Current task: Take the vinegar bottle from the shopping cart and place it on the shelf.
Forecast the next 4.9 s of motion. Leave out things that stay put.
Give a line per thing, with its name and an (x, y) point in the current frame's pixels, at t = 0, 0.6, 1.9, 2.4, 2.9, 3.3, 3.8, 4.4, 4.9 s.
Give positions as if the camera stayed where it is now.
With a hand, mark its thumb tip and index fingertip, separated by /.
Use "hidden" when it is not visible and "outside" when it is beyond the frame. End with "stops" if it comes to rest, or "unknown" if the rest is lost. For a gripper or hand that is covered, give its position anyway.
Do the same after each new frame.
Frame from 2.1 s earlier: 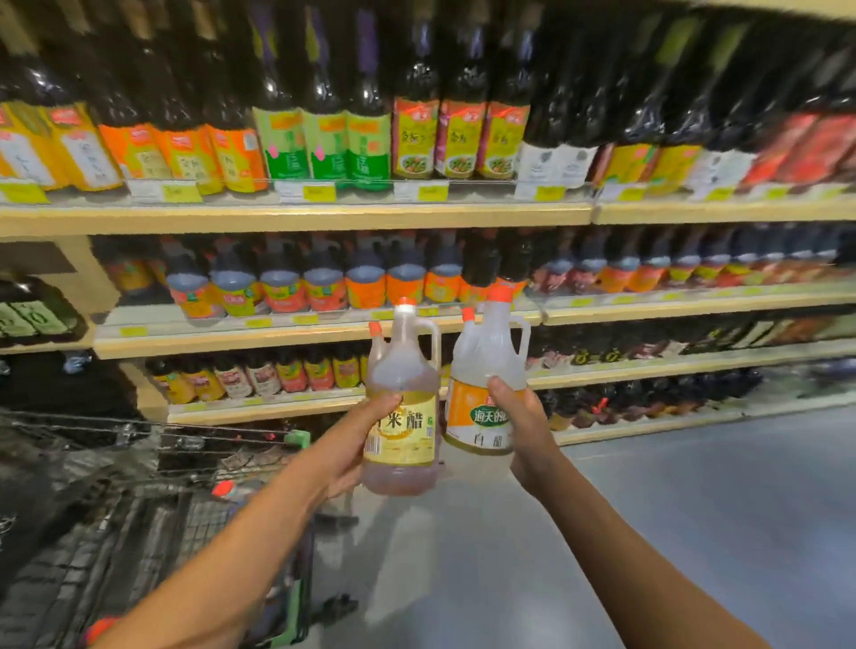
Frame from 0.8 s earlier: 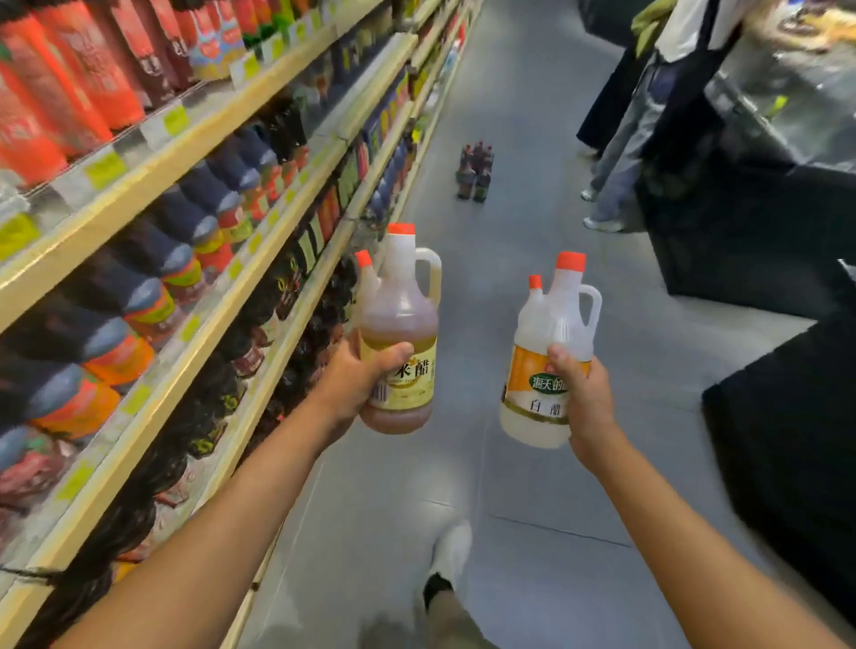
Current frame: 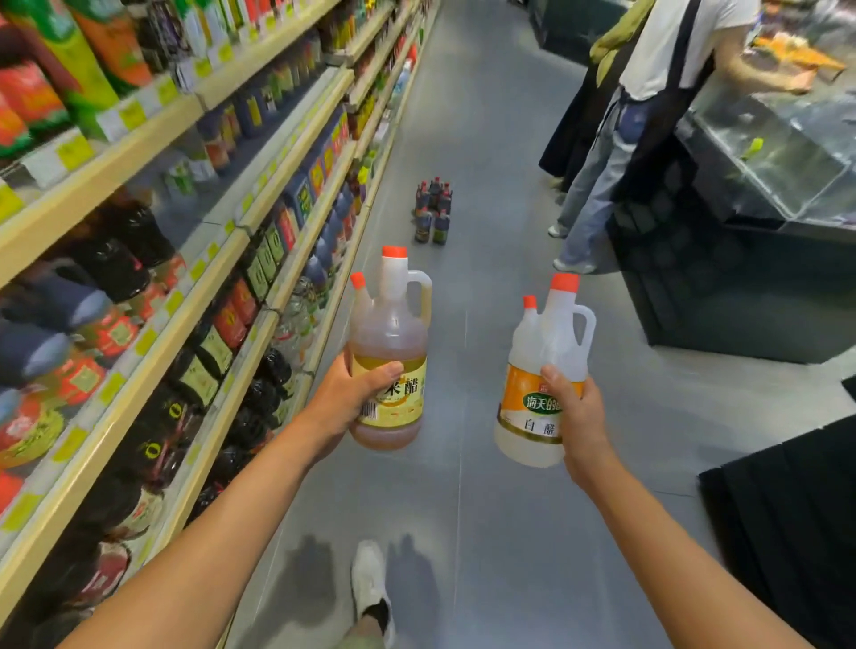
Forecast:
amber rice vinegar jug with yellow label: (389, 361) (418, 192) (276, 137) (284, 177) (271, 207) (254, 223) (248, 218) (252, 193) (249, 184)
white vinegar jug with orange label: (544, 383) (524, 211) (318, 117) (296, 152) (249, 159) (211, 177) (209, 175) (211, 166) (211, 166)
left hand: (406, 370)/(394, 341) (426, 191)/(421, 189) (286, 133)/(262, 142) (292, 166)/(261, 189) (279, 196)/(249, 218) (261, 212)/(233, 235) (257, 205)/(226, 232) (256, 183)/(233, 203) (270, 192)/(220, 182)
right hand: (541, 371)/(535, 364) (517, 196)/(518, 218) (315, 109)/(306, 123) (289, 147)/(279, 159) (270, 179)/(226, 156) (233, 194)/(206, 178) (224, 179)/(202, 182) (260, 186)/(244, 187) (270, 201)/(233, 187)

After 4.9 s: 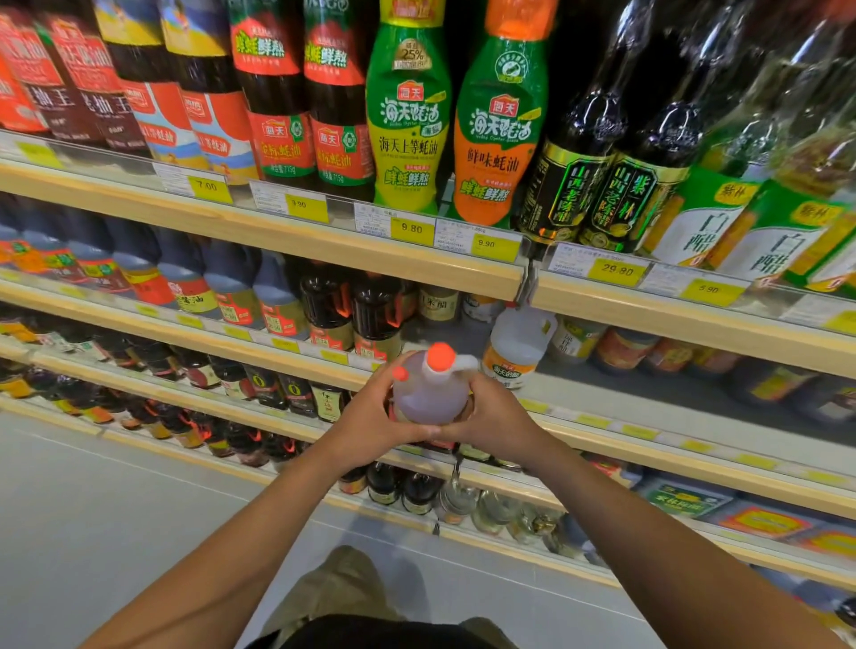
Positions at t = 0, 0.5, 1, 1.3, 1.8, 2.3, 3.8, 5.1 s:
amber rice vinegar jug with yellow label: (432, 391) (435, 353) (445, 328) (445, 331) (425, 327) (426, 331) (426, 331) hidden
white vinegar jug with orange label: (516, 347) (516, 347) (516, 347) (516, 347) (516, 347) (514, 346) (476, 344) hidden
left hand: (441, 426)/(424, 353) (426, 379)/(417, 340) (391, 369)/(400, 349) (372, 365)/(355, 325) (362, 366)/(354, 328) (366, 368)/(359, 332) (361, 393)/(338, 335) outside
right hand: (420, 428)/(429, 372) (422, 368)/(450, 326) (430, 358)/(440, 364) (434, 363)/(442, 356) (415, 356)/(435, 344) (504, 359)/(517, 342) (452, 392)/(493, 322) outside

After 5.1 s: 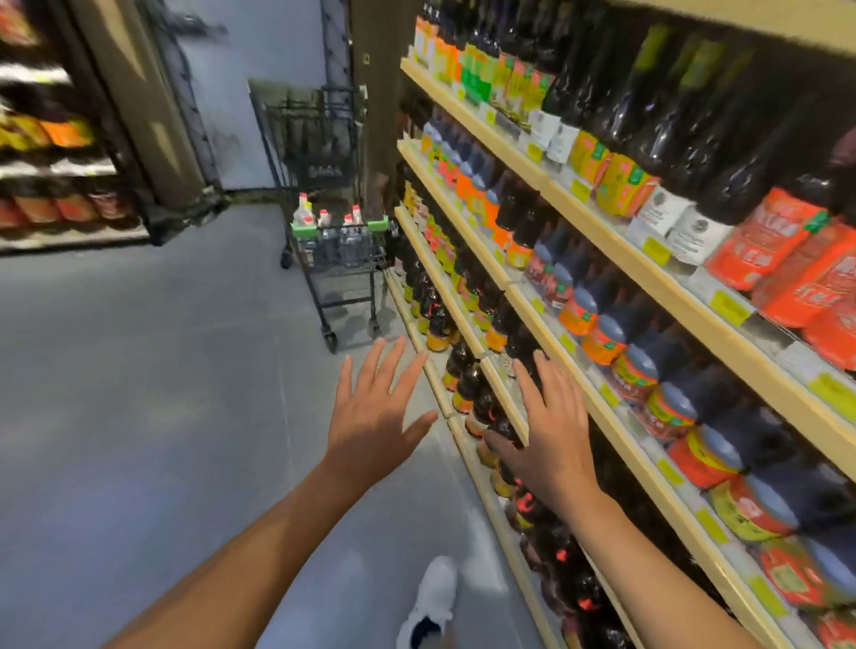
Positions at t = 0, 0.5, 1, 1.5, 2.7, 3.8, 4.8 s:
white vinegar jug with green label: (302, 217) (302, 217) (302, 217) (302, 217) (302, 217) (310, 189) (312, 166)
left hand: (433, 412)/(417, 355) (345, 285)/(326, 249) (283, 220)/(265, 196) (263, 173)/(254, 160) (290, 157)/(298, 157) (298, 144)/(305, 148) (296, 148)/(299, 147)
right hand: (484, 429)/(519, 359) (398, 296)/(411, 251) (333, 227)/(338, 191) (314, 190)/(323, 168) (307, 183)/(308, 178) (313, 160)/(314, 166) (316, 160)/(324, 166)

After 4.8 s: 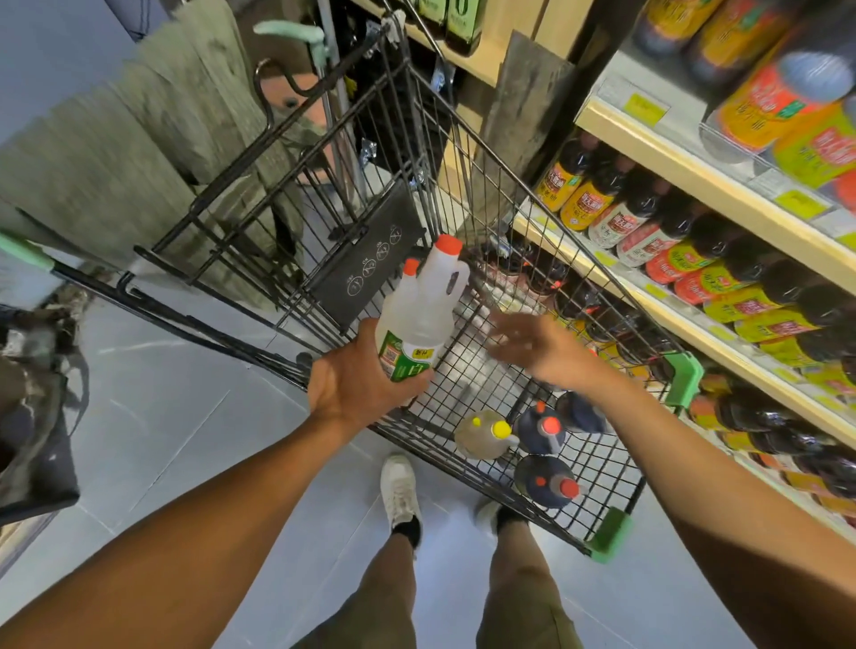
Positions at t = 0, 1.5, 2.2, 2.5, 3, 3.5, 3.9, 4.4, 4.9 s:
white vinegar jug with green label: (416, 321) (409, 322) (404, 324) (409, 313) (600, 336) outside outside outside outside
pale vinegar jug with yellow cap: (484, 434) (461, 427) (484, 373) (539, 341) (763, 398) outside outside outside outside
left hand: (433, 369)/(386, 324) (433, 364)/(380, 326) (432, 367)/(386, 330) (432, 368)/(416, 317) (714, 441)/(658, 344) outside outside outside outside
right hand: (490, 349)/(494, 334) (459, 458)/(464, 403) (463, 397)/(497, 352) (536, 352)/(536, 319) outside/(765, 350) outside outside outside unknown

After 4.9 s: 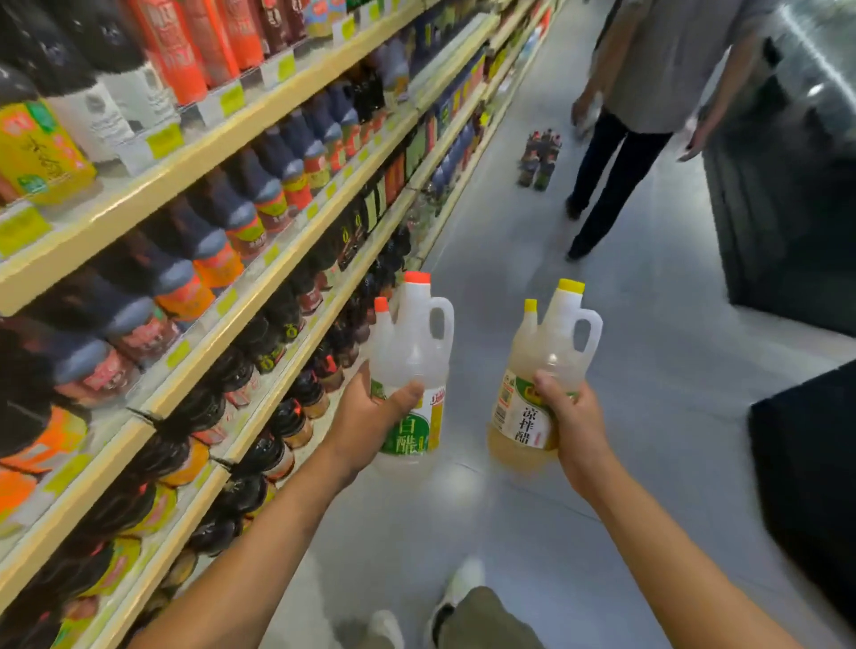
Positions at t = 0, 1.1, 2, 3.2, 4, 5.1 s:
white vinegar jug with green label: (408, 379) (500, 128) (538, 42) (480, 9) (475, 42) (461, 56)
pale vinegar jug with yellow cap: (539, 388) (580, 142) (598, 58) (506, 8) (478, 30) (425, 47)
left hand: (423, 388)/(407, 357) (511, 124)/(494, 132) (542, 51)/(537, 41) (485, 5)/(468, 15) (473, 37)/(461, 39) (465, 47)/(446, 62)
right hand: (532, 375)/(525, 368) (575, 131)/(573, 148) (598, 41)/(592, 69) outside/(493, 19) (479, 23)/(465, 36) (431, 48)/(425, 57)

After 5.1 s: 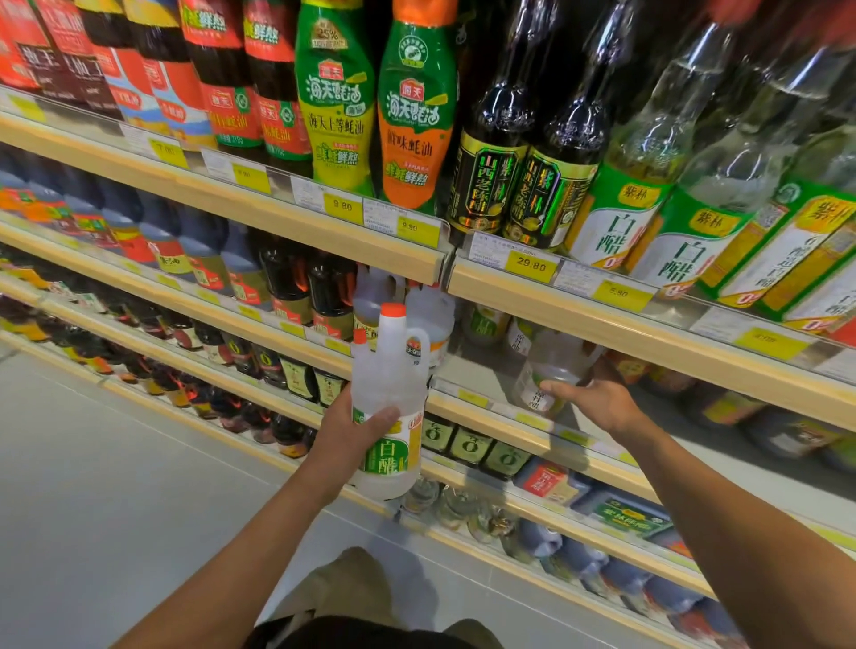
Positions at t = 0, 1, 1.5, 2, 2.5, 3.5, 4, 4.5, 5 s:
white vinegar jug with green label: (389, 412) (490, 397) (484, 356) (486, 349) (477, 348) stops
pale vinegar jug with yellow cap: (554, 371) (560, 372) (560, 372) (560, 372) (560, 372) (528, 366) stops
left hand: (399, 412)/(391, 386) (503, 439)/(482, 366) (483, 382)/(462, 343) (448, 353)/(450, 340) (416, 363)/(435, 320) (461, 346)/(451, 311) (442, 383)/(446, 333) (393, 381)/(372, 327) (80, 390)/(48, 311)
right hand: (542, 381)/(564, 386) (474, 436)/(496, 382) (477, 381)/(498, 354) (471, 365)/(496, 380) (475, 372)/(485, 374) (518, 351)/(534, 374) (520, 356)/(533, 378) (522, 391)/(567, 382) (192, 377)/(262, 307)

